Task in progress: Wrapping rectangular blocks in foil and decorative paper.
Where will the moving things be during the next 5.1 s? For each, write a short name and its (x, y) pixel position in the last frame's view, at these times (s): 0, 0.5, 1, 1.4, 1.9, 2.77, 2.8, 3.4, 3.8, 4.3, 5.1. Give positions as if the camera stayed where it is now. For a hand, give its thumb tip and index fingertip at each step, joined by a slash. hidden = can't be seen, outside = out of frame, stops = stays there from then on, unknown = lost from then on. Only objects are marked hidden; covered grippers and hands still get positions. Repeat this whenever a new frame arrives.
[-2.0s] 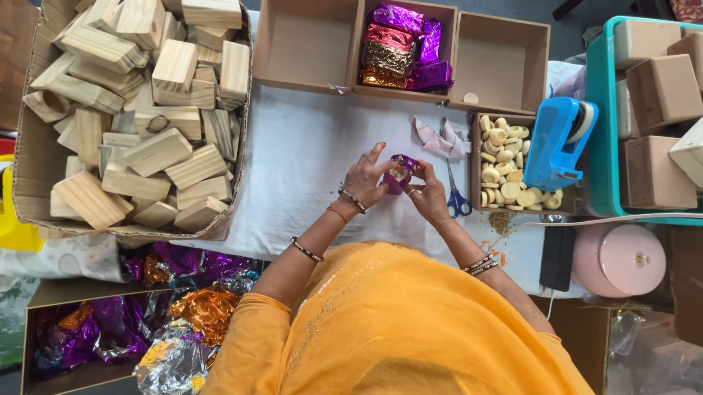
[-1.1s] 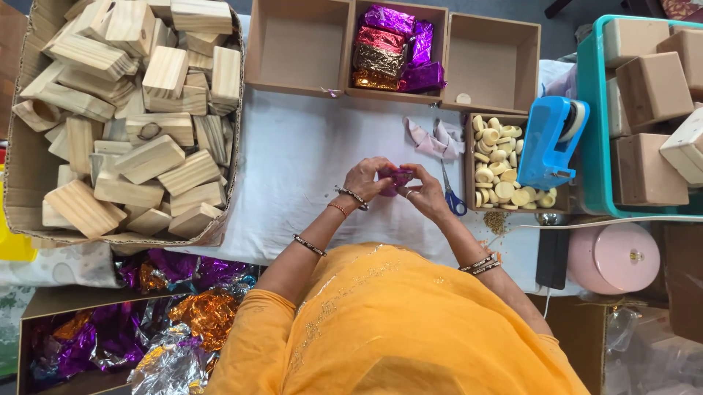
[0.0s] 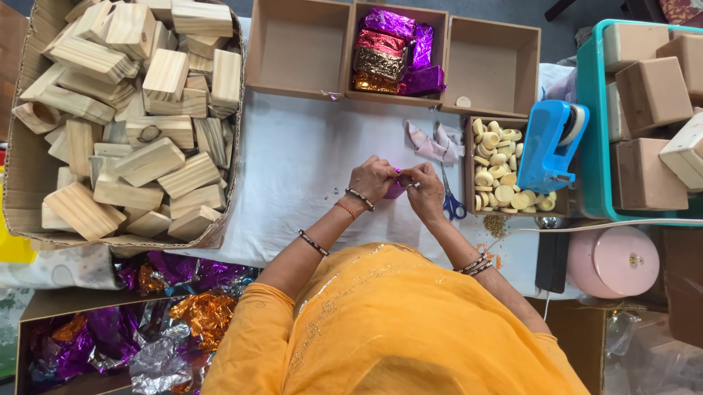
left hand: (394, 177)/(395, 177) (395, 177)/(393, 174) (396, 178)/(394, 178) (395, 180)/(392, 177) (395, 178)/(395, 177) (394, 178)/(395, 177) (394, 179)/(395, 177) (392, 184)/(394, 181) (396, 192)/(396, 182) (392, 187)/(394, 182) (388, 189)/(393, 182)
right hand: (405, 180)/(401, 172) (413, 182)/(409, 170) (407, 183)/(403, 174) (406, 184)/(404, 175) (405, 184)/(403, 177) (405, 185)/(403, 178) (405, 185)/(403, 178) (402, 193)/(398, 185) (409, 195)/(401, 186) (472, 190)/(474, 187) (577, 170)/(575, 174)

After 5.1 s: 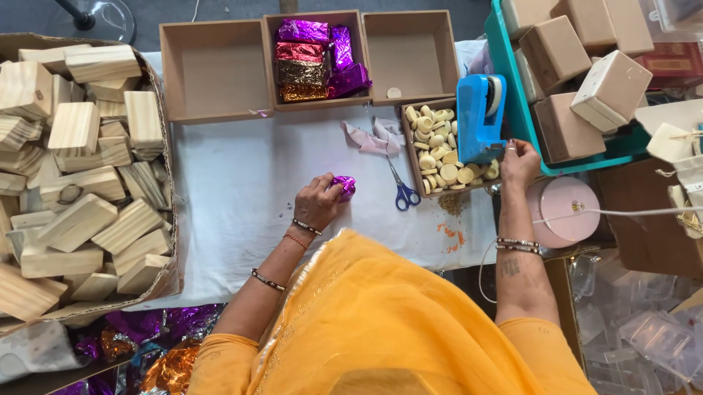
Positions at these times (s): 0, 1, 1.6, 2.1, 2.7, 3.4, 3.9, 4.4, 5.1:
piece of clear tape: hidden (499, 134) (501, 154) (497, 155) (497, 155) (497, 154) (497, 154) (502, 153) (458, 169)
right hand: (509, 140)/(509, 143) (499, 137)/(499, 144) (500, 150)/(501, 151) (496, 154)/(499, 154) (508, 153)/(498, 159) (494, 154)/(496, 158) (494, 152)/(495, 157) (500, 153)/(501, 156) (457, 168)/(456, 165)

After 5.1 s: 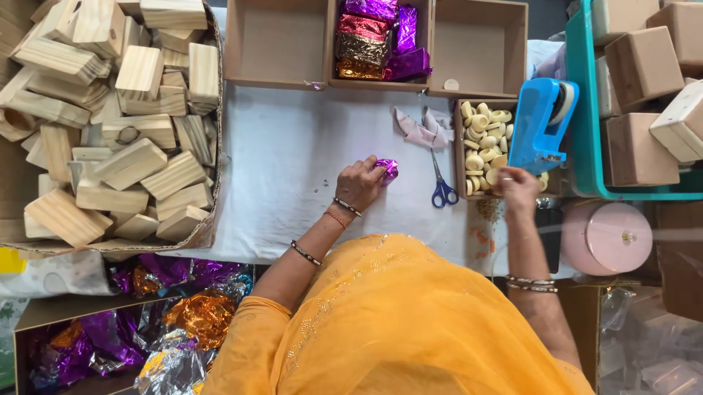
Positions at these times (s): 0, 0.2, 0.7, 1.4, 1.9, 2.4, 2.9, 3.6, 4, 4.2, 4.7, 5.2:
purple foil-wrapped block: (386, 170) (386, 171) (385, 170) (387, 172) (388, 173) (389, 174) (390, 174) (385, 169) (381, 170) (379, 169) (373, 178) (375, 175)
piece of clear tape: (500, 173) (422, 175) (392, 175) (392, 176) hidden hidden hidden hidden hidden hidden hidden hidden
left hand: (381, 178)/(382, 170) (382, 178)/(382, 170) (382, 178)/(382, 170) (386, 180)/(383, 174) (386, 182)/(383, 175) (387, 185)/(384, 176) (387, 185)/(385, 176) (380, 180)/(379, 167) (363, 165)/(358, 158) (359, 166)/(355, 162) (357, 172)/(352, 169) (356, 168)/(346, 161)
right hand: (499, 173)/(498, 169) (426, 176)/(423, 172) (391, 171)/(391, 177) (396, 173)/(396, 182) (394, 175)/(396, 182) (396, 178)/(398, 184) (398, 180)/(399, 192) (407, 195)/(404, 206) (404, 189)/(409, 184) (392, 194)/(411, 168) (380, 205)/(392, 171) (385, 200)/(396, 175)

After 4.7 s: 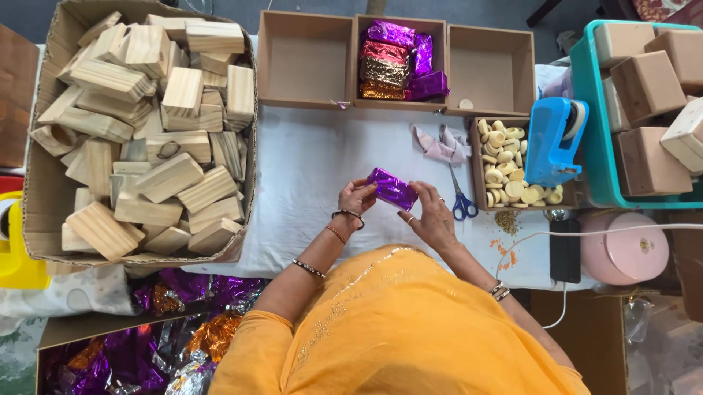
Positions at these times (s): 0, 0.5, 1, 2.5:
purple foil-wrapped block: (392, 189) (395, 186) (428, 70) (430, 44)
left hand: (374, 184)/(368, 181) (374, 180)/(363, 173) (334, 178)/(328, 163) (340, 178)/(335, 172)
right hand: (401, 215)/(414, 182) (404, 210)/(415, 186) (429, 91)/(443, 88) (407, 200)/(407, 188)

